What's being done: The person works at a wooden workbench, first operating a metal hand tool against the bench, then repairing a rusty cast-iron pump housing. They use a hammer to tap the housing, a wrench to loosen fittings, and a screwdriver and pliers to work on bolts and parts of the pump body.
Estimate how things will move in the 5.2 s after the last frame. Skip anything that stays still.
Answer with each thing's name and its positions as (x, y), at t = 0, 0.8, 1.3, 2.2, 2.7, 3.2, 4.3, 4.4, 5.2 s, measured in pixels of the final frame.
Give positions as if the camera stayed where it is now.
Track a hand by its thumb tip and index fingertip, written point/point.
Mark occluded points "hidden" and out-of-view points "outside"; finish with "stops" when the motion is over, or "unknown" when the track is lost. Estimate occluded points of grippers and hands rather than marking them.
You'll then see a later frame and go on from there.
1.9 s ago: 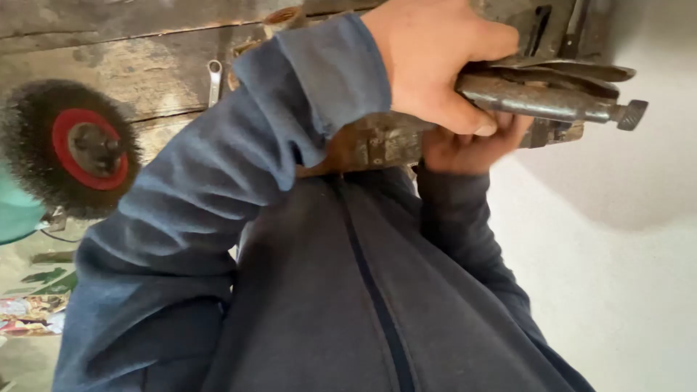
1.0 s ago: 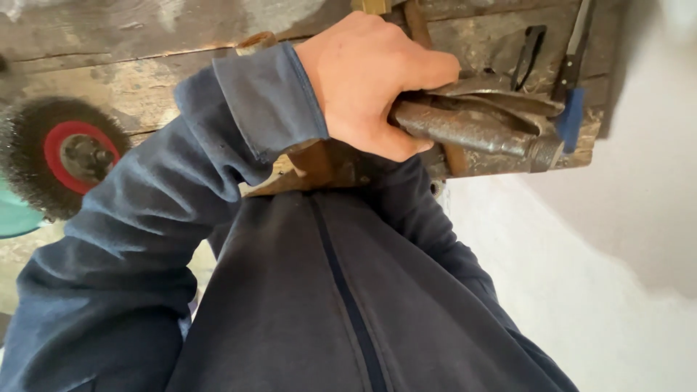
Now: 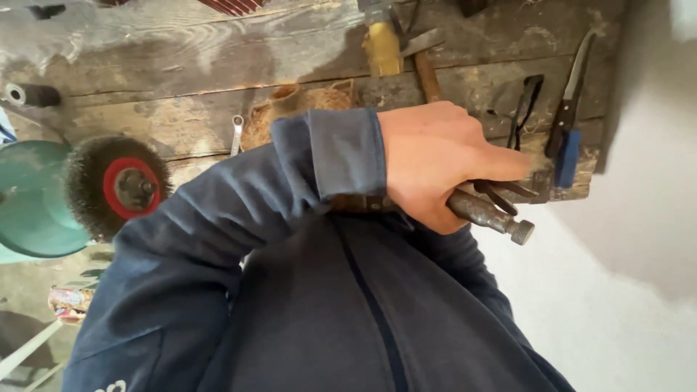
rusty locking pliers: (485, 207) (487, 195) (487, 184) (488, 180) (498, 186) (499, 184) (498, 194) (497, 196) (488, 195)
left hand: (459, 218)/(523, 176) (466, 206)/(505, 178) (474, 201)/(517, 159) (472, 200)/(506, 160) (481, 201)/(526, 160) (480, 204)/(526, 153) (473, 209)/(517, 168) (479, 209)/(517, 169) (479, 217)/(519, 177)
right hand: (495, 189)/(487, 181) (292, 228)/(318, 234) (272, 225)/(308, 219) (455, 164)/(453, 146) (428, 161)/(421, 146) (411, 196)/(403, 184) (399, 208)/(383, 188) (394, 213)/(377, 192) (304, 214)/(307, 209)

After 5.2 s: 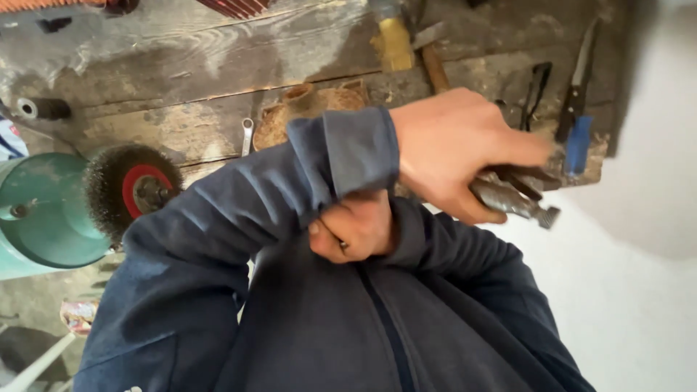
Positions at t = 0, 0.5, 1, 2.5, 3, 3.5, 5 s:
rusty locking pliers: (510, 194) (498, 179) (471, 178) (496, 184) (492, 182) (500, 184) (471, 208)
slim silver wrench: (343, 244) (341, 238) (376, 191) hidden hidden hidden hidden
left hand: (501, 218)/(542, 174) (490, 203)/(512, 161) (462, 203)/(499, 164) (486, 194)/(518, 158) (475, 199)/(517, 159) (482, 198)/(526, 159) (456, 233)/(498, 194)
right hand: (316, 222)/(319, 216) (310, 218)/(326, 221) (351, 252)/(369, 250) (380, 232)/(397, 224) (384, 233)/(398, 225) (384, 236)/(397, 230) (284, 235)/(301, 232)

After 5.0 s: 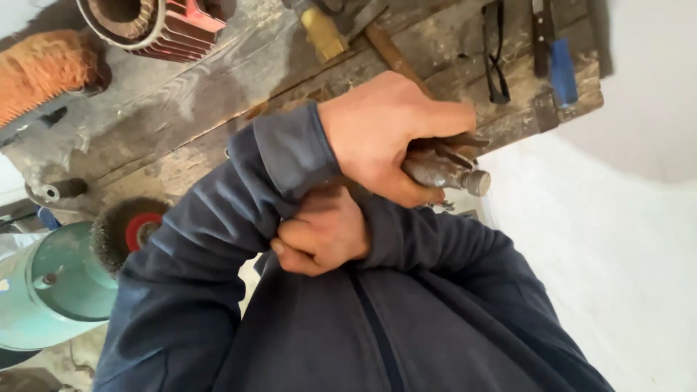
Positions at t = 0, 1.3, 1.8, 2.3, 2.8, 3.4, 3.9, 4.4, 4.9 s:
rusty locking pliers: (441, 166) (411, 154) (388, 151) (423, 165) (449, 172) (447, 181) (457, 195) stops
slim silver wrench: hidden (329, 194) hidden hidden hidden hidden hidden hidden (337, 210)
left hand: (437, 196)/(461, 143) (405, 187)/(433, 133) (396, 193)/(417, 139) (418, 199)/(444, 149) (446, 200)/(466, 144) (434, 197)/(463, 154) (450, 224)/(476, 167) (445, 221)/(461, 171) (446, 224)/(478, 171)
right hand: (275, 245)/(292, 239) (295, 272)/(333, 262) (344, 302)/(383, 263) (439, 112)/(427, 143) (386, 137)/(384, 157) (353, 215)/(368, 214) (317, 267)/(346, 259) (267, 257)/(285, 257) (302, 273)/(343, 270)

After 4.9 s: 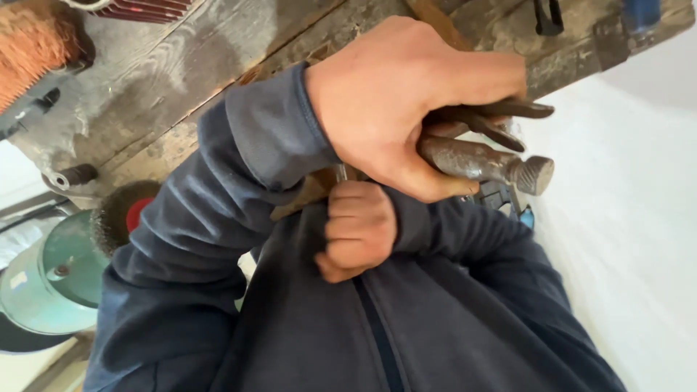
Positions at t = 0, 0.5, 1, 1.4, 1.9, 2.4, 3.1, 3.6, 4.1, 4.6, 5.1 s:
rusty locking pliers: (479, 147) (458, 118) (469, 104) (492, 109) (498, 111) (519, 116) (504, 114) (508, 101) (497, 105) (501, 105) (518, 94)
slim silver wrench: (342, 174) (364, 183) hidden hidden hidden hidden hidden hidden (343, 150) hidden hidden
left hand: (470, 183)/(513, 113) (453, 166)/(494, 84) (466, 152)/(496, 73) (490, 146)/(538, 64) (485, 147)/(553, 49) (498, 151)/(574, 56) (495, 157)/(548, 70) (489, 142)/(526, 68) (482, 145)/(531, 70) (488, 150)/(535, 67) (491, 137)/(539, 54)
right hand: (308, 245)/(352, 239) (307, 267)/(354, 258) (373, 239)/(413, 221) (379, 206)/(404, 193) (379, 208)/(400, 198) (333, 202)/(361, 190) (272, 211)/(303, 213) (278, 218)/(315, 218) (301, 227)/(346, 228) (325, 250)/(371, 238) (324, 223)/(362, 215)

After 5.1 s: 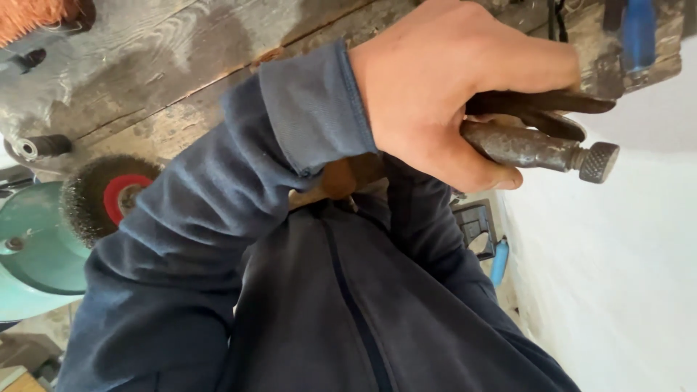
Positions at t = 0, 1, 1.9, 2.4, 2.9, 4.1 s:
rusty locking pliers: (528, 133) (520, 166) (513, 155) (503, 156) (472, 63) hidden
slim silver wrench: hidden hidden (329, 214) (372, 149) (384, 154) (474, 131)
left hand: (499, 168)/(552, 101) (497, 206)/(539, 144) (472, 186)/(546, 120) (473, 194)/(509, 139) (457, 110)/(485, 48) unknown
right hand: (320, 233)/(358, 228) (270, 234)/(308, 241) (306, 237)/(304, 224) (346, 142)/(353, 124) (361, 150)/(361, 143) (505, 121)/(471, 121)

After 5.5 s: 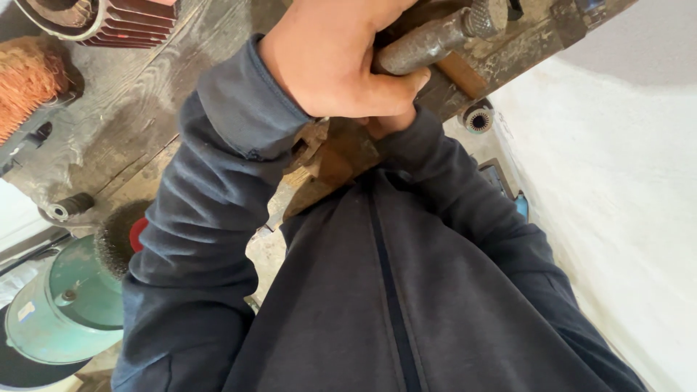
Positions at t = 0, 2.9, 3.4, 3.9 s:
slim silver wrench: hidden (396, 141) (382, 187) (353, 72)
right hand: (357, 97)/(355, 94) (349, 117)/(342, 112) (378, 188)/(376, 178) (388, 35)/(372, 67)

